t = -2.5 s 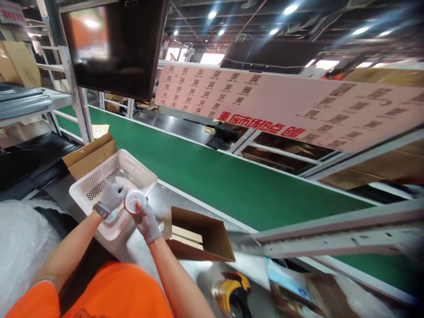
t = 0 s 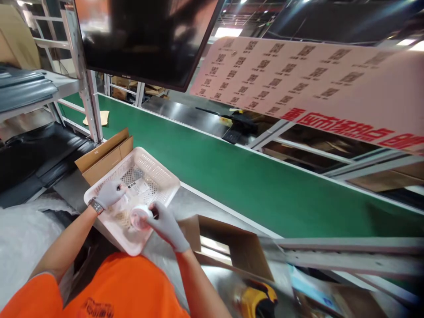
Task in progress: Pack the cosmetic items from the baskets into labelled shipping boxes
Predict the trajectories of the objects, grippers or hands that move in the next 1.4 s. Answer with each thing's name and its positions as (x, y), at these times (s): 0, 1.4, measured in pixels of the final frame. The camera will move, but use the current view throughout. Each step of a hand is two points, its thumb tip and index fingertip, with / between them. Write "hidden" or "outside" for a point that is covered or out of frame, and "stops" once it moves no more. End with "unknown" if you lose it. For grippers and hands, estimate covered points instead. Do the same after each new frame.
clear plastic bag: (139, 218) (264, 262)
round white jar with blue label: (142, 216) (269, 262)
left hand: (124, 189)/(121, 193) (250, 295)/(245, 273)
right hand: (141, 214)/(147, 211) (266, 260)/(268, 244)

